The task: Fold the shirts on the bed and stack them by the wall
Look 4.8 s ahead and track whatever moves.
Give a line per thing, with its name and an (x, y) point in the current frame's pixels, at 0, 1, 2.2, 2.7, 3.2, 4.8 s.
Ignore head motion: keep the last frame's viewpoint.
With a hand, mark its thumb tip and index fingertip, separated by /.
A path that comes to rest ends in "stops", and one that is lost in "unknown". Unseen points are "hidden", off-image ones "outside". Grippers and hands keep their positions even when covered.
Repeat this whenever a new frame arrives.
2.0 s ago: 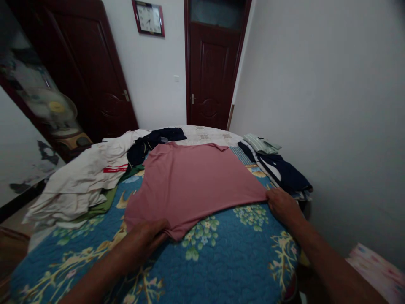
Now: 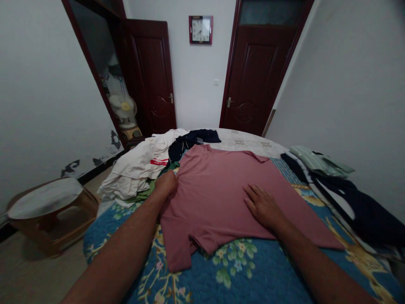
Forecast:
pink T-shirt: (228, 196) (223, 191) (233, 194) (232, 173) (232, 173) (241, 194)
left hand: (177, 175)/(173, 177) (186, 197)/(188, 185) (177, 229)/(184, 228) (192, 168)/(188, 169) (179, 178)/(180, 171) (184, 191)/(186, 191)
right hand: (246, 199)/(244, 188) (285, 205)/(285, 195) unknown

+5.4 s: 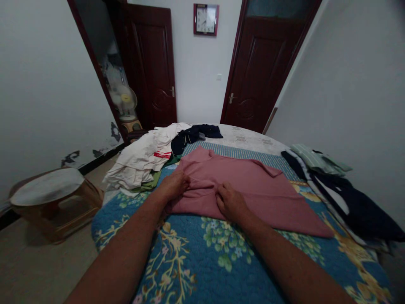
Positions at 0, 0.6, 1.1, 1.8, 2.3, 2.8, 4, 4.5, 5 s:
pink T-shirt: (244, 188) (244, 188) (241, 188) (240, 189) (238, 188) (230, 189) (227, 188) (227, 187) (231, 186)
right hand: (218, 195)/(215, 191) (221, 188)/(220, 178) (214, 178)/(217, 180) (215, 183)/(215, 184) (215, 182)/(214, 183) (214, 181)/(214, 181) (244, 170)/(250, 166) (256, 162)/(261, 160) (243, 167)/(247, 164)

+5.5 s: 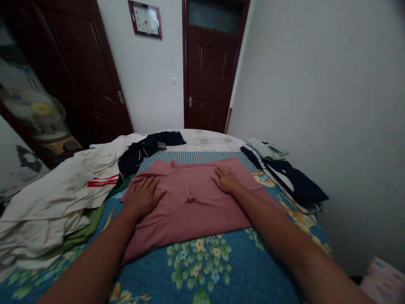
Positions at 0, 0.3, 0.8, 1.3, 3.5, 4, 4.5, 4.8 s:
pink T-shirt: (197, 197) (198, 197) (201, 196) (202, 195) (204, 199) (206, 198) (208, 202) (208, 204)
left hand: (163, 191)/(159, 180) (163, 191)/(159, 180) (187, 197)/(187, 190) (198, 202)/(195, 188) (164, 158)/(163, 158) (154, 162)/(154, 163) unknown
right hand: (213, 176)/(215, 169) (230, 168)/(233, 164) (231, 168)/(233, 165) (231, 168)/(232, 166) (239, 161)/(240, 160) (248, 161)/(248, 161) (256, 183)/(251, 180) (254, 184)/(250, 182)

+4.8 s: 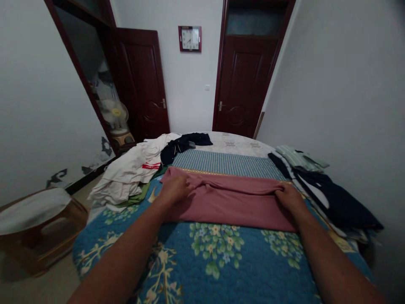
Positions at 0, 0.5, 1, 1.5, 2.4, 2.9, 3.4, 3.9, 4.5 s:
pink T-shirt: (227, 199) (223, 199) (224, 200) (227, 198) (217, 195) (216, 196) (224, 200) stops
left hand: (192, 190)/(190, 188) (199, 180)/(200, 181) (200, 181)/(202, 183) (198, 179)/(202, 178) (198, 191)/(202, 192) (200, 196)/(204, 198) (175, 175)/(175, 172) (176, 178)/(173, 165) (176, 180)/(176, 168)
right hand: (278, 191)/(273, 188) (282, 186)/(279, 183) (274, 188)/(269, 179) (200, 204)/(201, 193) (285, 190)/(287, 181) (278, 191)/(278, 176) (274, 190)/(276, 181) (288, 198)/(283, 197) (290, 200)/(285, 197)

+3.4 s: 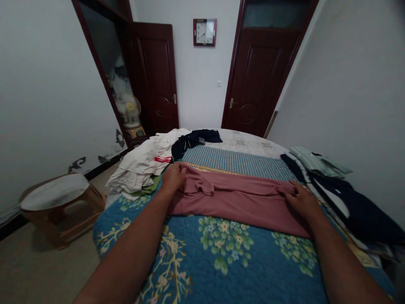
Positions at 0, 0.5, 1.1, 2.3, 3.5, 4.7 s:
pink T-shirt: (233, 198) (234, 197) (233, 198) (227, 193) stops
left hand: (185, 169)/(185, 166) (186, 172)/(183, 159) (186, 174)/(186, 162) (201, 179)/(203, 174) (198, 181)/(195, 172) (190, 174)/(187, 171)
right hand: (286, 192)/(289, 183) (302, 202)/(296, 200) (304, 204)/(298, 200) (291, 193)/(284, 190) (279, 183)/(280, 181) (288, 182)/(292, 184)

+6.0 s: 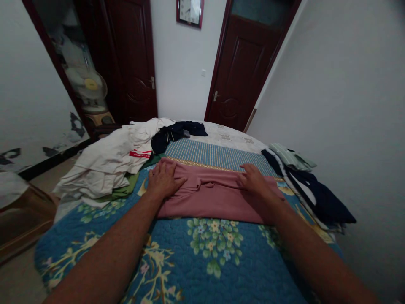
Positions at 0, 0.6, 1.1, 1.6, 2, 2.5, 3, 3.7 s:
left hand: (185, 178)/(174, 164) (199, 185)/(195, 186) (193, 181)/(188, 172) (196, 186)/(183, 166) (197, 185)/(183, 166) (211, 208)/(215, 192) (207, 209)/(207, 190) (206, 198)/(209, 192)
right hand: (241, 175)/(239, 168) (219, 185)/(216, 185) (213, 175)/(209, 173) (205, 180)/(212, 170) (255, 182)/(263, 177) (243, 186)/(247, 175) (259, 188)/(266, 182) (281, 192)/(286, 196)

